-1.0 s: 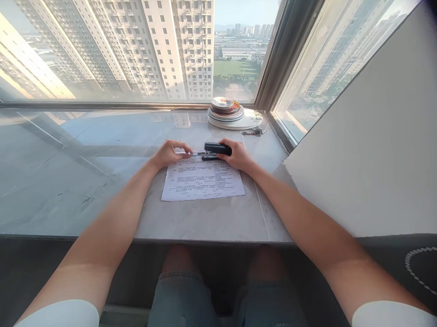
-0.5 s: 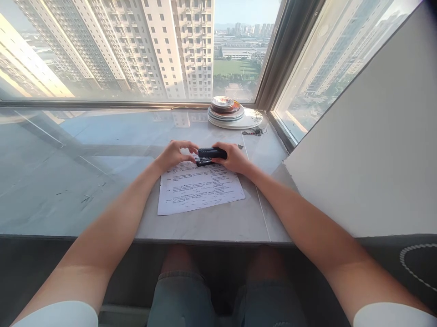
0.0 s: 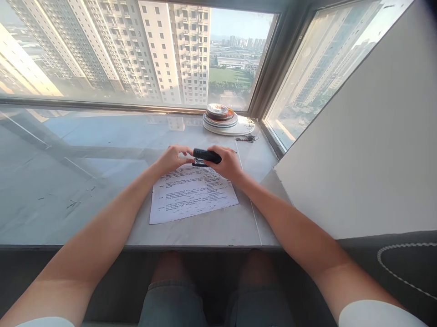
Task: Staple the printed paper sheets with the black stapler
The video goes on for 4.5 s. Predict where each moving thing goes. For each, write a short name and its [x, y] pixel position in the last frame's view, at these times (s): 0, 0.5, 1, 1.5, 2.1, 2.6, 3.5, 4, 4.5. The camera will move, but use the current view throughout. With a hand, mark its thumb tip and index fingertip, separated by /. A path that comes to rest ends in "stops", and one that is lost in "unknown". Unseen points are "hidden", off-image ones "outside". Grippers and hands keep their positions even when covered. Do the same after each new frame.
black stapler: [206, 158] [229, 148] [227, 156] [223, 158] [222, 161] [221, 161] [222, 162] [226, 157] [197, 173]
printed paper sheets: [193, 192] [189, 188] [188, 188] [185, 192] [185, 198] [185, 198] [185, 198] stops
left hand: [196, 160]/[196, 157] [194, 160]/[194, 160] [195, 160]/[197, 159] [197, 164]/[200, 163] [200, 167]/[203, 166] [200, 168]/[203, 165] [200, 167]/[203, 165] [198, 166]/[202, 165] [193, 149]/[198, 146]
right hand: [207, 159]/[208, 153] [230, 151]/[228, 144] [225, 144]/[229, 154] [220, 145]/[225, 157] [219, 149]/[220, 160] [218, 154]/[217, 161] [214, 159]/[215, 165] [220, 159]/[223, 156] [192, 170]/[201, 171]

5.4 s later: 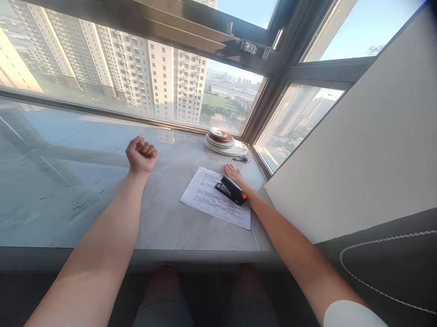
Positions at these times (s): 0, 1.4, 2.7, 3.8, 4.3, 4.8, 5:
black stapler: [231, 191] [212, 184] [210, 179] [214, 165] [222, 161] [210, 183] [210, 183]
printed paper sheets: [216, 197] [208, 190] stops
small strip of staples: hidden hidden hidden hidden [193, 160] [198, 161] [201, 166]
left hand: [142, 137]/[137, 150] [197, 172]/[200, 174] [194, 162]/[197, 163] [190, 149]/[196, 155] [194, 159]/[197, 156] [200, 158]/[198, 155] [203, 163]/[202, 158]
right hand: [221, 173]/[222, 167] [216, 183]/[211, 178] [222, 177]/[211, 173] [215, 168]/[210, 163] [219, 164]/[218, 160] [209, 189]/[207, 182] [214, 172]/[209, 174]

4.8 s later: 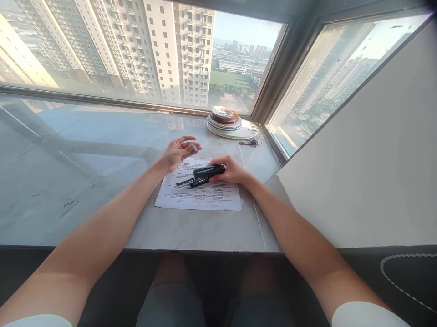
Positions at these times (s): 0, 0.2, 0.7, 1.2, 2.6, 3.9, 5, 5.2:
black stapler: [207, 174] [205, 175] [205, 175] [205, 175] [205, 175] [216, 158] stops
small strip of staples: [195, 148] [198, 153] [203, 157] [206, 158] hidden hidden hidden hidden
small strip of staples: [169, 148] [169, 148] [169, 148] [169, 148] [171, 148] [198, 151] hidden hidden
left hand: [196, 145]/[196, 141] [198, 151]/[200, 144] [204, 155]/[205, 149] [206, 154]/[207, 147] [171, 151]/[175, 149] [203, 152]/[202, 151] [204, 158]/[203, 159] [203, 160]/[201, 159]
right hand: [208, 181]/[207, 173] [212, 161]/[208, 162] [206, 161]/[204, 150] [204, 161]/[200, 152] [234, 147]/[232, 145] [216, 158]/[209, 149] stops

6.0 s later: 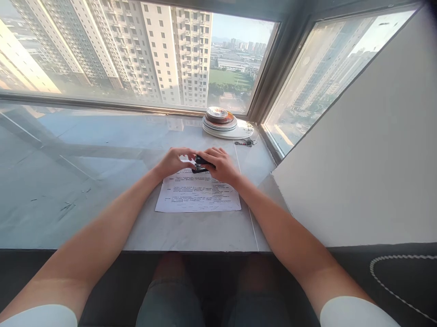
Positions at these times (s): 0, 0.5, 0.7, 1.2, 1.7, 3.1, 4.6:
black stapler: [203, 164] [219, 151] [223, 150] [203, 173] [228, 171] [228, 171] [218, 157]
printed paper sheets: [199, 189] [199, 187] [196, 186] [198, 189] [198, 189] [198, 189] [190, 195]
left hand: [198, 166]/[199, 157] [193, 160]/[194, 157] [191, 162]/[193, 162] [179, 143]/[183, 148] [168, 137]/[169, 142] [196, 164]/[198, 165] [198, 164]/[197, 167]
right hand: [203, 163]/[193, 154] [220, 151]/[213, 139] [226, 149]/[221, 137] [202, 175]/[194, 167] [226, 153]/[225, 149] [200, 162]/[199, 151] [219, 157]/[211, 151]

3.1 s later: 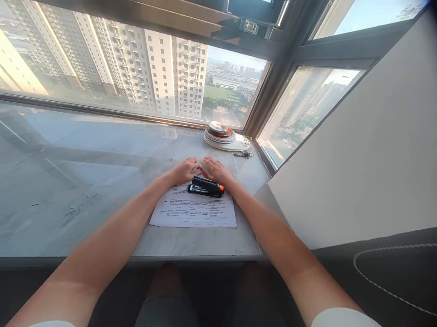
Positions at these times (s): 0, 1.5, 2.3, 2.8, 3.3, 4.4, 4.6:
black stapler: [206, 187] [220, 167] [222, 167] [222, 169] [221, 171] stops
right hand: [203, 171]/[202, 161] [222, 167]/[215, 161] [216, 161]/[218, 164] [213, 168]/[213, 168] [212, 168]/[210, 170] [211, 168]/[206, 172] [210, 166]/[208, 175]

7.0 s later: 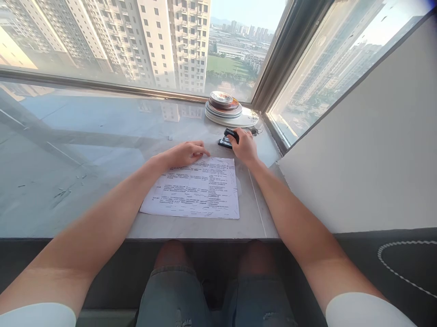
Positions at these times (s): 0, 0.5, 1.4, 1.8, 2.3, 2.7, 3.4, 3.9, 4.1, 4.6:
black stapler: [229, 139] [228, 139] [227, 136] [196, 171] [207, 167] [205, 167] [204, 168] [215, 141] [220, 137] [212, 140]
left hand: [202, 156]/[210, 159] [203, 157]/[209, 158] [200, 155]/[202, 156] [198, 155]/[200, 155] [197, 142]/[201, 144] [197, 141]/[200, 143] [196, 141]/[200, 144] [190, 127]/[194, 134] [188, 120]/[198, 140] [191, 122]/[199, 143]
right hand: [228, 134]/[229, 135] [227, 135]/[228, 136] [223, 139]/[225, 132] [193, 176]/[193, 168] [218, 135]/[210, 157] [210, 141]/[212, 160] [212, 142]/[211, 159] [212, 147]/[214, 144] [224, 141]/[216, 129] [216, 143]/[204, 140]

